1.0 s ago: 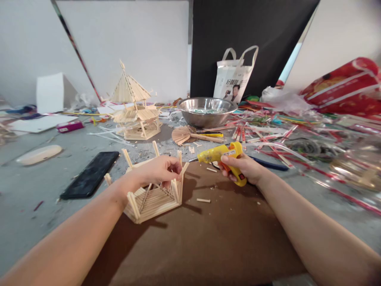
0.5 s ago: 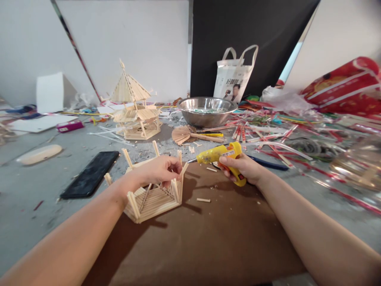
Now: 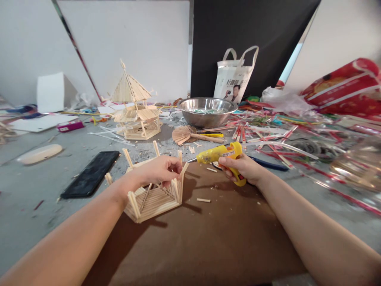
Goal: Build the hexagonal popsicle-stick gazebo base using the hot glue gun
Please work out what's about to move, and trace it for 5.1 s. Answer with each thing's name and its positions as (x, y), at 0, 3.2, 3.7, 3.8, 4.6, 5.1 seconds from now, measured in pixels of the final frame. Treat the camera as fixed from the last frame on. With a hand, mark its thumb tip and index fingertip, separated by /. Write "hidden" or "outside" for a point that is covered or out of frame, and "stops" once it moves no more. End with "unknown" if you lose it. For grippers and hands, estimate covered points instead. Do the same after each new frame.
short wooden stick piece: (184, 169) hidden hidden hidden (174, 131) (169, 150)

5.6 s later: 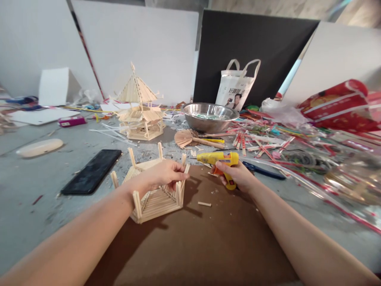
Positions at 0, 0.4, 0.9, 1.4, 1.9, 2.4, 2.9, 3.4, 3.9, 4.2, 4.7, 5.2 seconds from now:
short wooden stick piece: (186, 172) (186, 171) (186, 170) (186, 170) (187, 170) (186, 169) (186, 172) (186, 169) (187, 170) (186, 171) (180, 159) (175, 150)
left hand: (193, 177)/(183, 182) (191, 177)/(181, 182) (188, 176)/(180, 182) (188, 176)/(179, 182) (188, 176)/(181, 182) (187, 175)/(180, 182) (187, 177)/(178, 183) (187, 174)/(176, 182) (189, 174)/(181, 182) (191, 174)/(182, 183) (184, 156)/(183, 161) (175, 148)/(176, 151)
right hand: (216, 162)/(214, 166) (218, 162)/(216, 170) (218, 162)/(218, 170) (218, 162)/(218, 170) (217, 162)/(219, 170) (218, 161)/(220, 170) (214, 165)/(217, 172) (216, 163)/(219, 170) (218, 162)/(217, 169) (219, 162)/(218, 170) (221, 166)/(218, 172) (219, 169)/(218, 174)

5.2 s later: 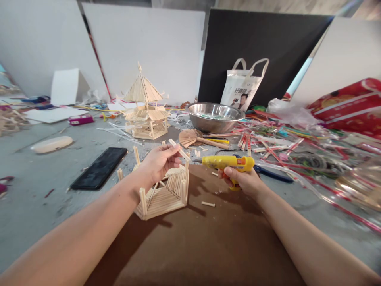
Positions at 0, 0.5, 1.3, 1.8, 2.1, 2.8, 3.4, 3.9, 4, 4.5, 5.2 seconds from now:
yellow hot glue gun: (230, 164) (228, 165) (229, 165) (230, 164) (231, 164) (230, 164) (231, 163) (231, 161) (231, 160) (232, 161) (235, 153)
short wooden stick piece: (179, 149) (180, 151) (180, 151) (180, 151) (179, 151) (180, 151) (180, 151) (182, 168) (183, 170) (184, 180) (185, 181)
left hand: (179, 147)/(181, 150) (180, 148)/(181, 151) (180, 148)/(181, 152) (179, 148)/(181, 151) (179, 148)/(180, 151) (179, 148)/(181, 151) (179, 148)/(181, 151) (186, 167)/(184, 171) (187, 168)/(184, 173) (190, 178)/(183, 183) (192, 181)/(189, 185)
right hand: (224, 169)/(222, 174) (220, 170)/(224, 178) (218, 171)/(223, 176) (220, 169)/(225, 175) (221, 169)/(226, 175) (221, 170)/(227, 176) (222, 167)/(226, 174) (225, 162)/(222, 169) (224, 163)/(223, 170) (225, 163)/(223, 170) (236, 146)/(230, 154)

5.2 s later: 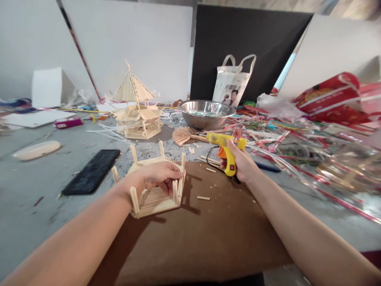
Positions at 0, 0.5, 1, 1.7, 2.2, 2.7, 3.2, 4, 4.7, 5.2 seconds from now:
yellow hot glue gun: (227, 148) (217, 141) (197, 140) (201, 142) stops
right hand: (227, 141)/(221, 149) (215, 138)/(214, 141) (198, 135)/(200, 142) (185, 170)/(180, 168) (184, 168)/(180, 167) (183, 167)/(179, 167) (184, 167)/(179, 168) (186, 170)/(180, 168) (184, 188)/(178, 187) (183, 188)/(177, 186)

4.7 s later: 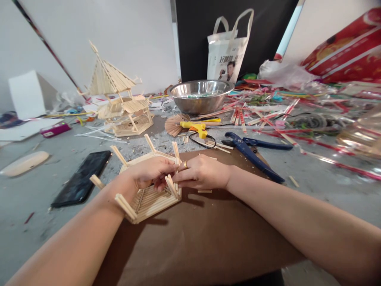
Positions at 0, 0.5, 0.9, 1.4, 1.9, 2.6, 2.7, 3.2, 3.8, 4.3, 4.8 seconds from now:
left hand: (184, 169)/(181, 178) (184, 169)/(181, 178) (185, 169)/(179, 180) (184, 173)/(178, 183) (179, 180)/(180, 186) (178, 179)/(180, 183) (179, 177)/(181, 183) (179, 179)/(181, 185) (182, 174)/(182, 181) (179, 180)/(180, 184) (180, 179)/(180, 183)
right hand: (181, 184)/(174, 183) (179, 184)/(173, 182) (180, 183)/(174, 182) (180, 185)/(174, 184) (182, 193)/(171, 189) (179, 198)/(168, 197) (178, 198)/(168, 197) (178, 199)/(168, 198) (183, 186)/(185, 181) (177, 190)/(171, 189) (175, 189)/(169, 188)

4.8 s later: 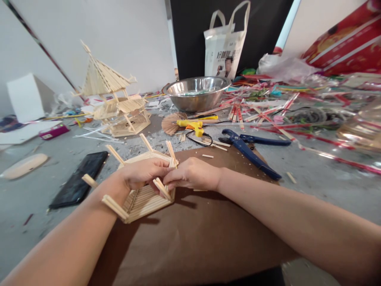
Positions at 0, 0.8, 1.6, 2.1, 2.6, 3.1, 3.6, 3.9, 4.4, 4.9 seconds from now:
left hand: (175, 178)/(176, 182) (177, 172)/(176, 178) (178, 171)/(175, 180) (179, 170)/(175, 179) (178, 170)/(175, 179) (177, 170)/(174, 178) (177, 170)/(174, 179) (177, 169)/(175, 179) stops
right hand: (170, 188)/(164, 187) (176, 160)/(175, 165) (170, 160)/(169, 163) (170, 161)/(170, 161) (170, 161)/(170, 162) (176, 162)/(171, 161) (176, 164)/(169, 164) stops

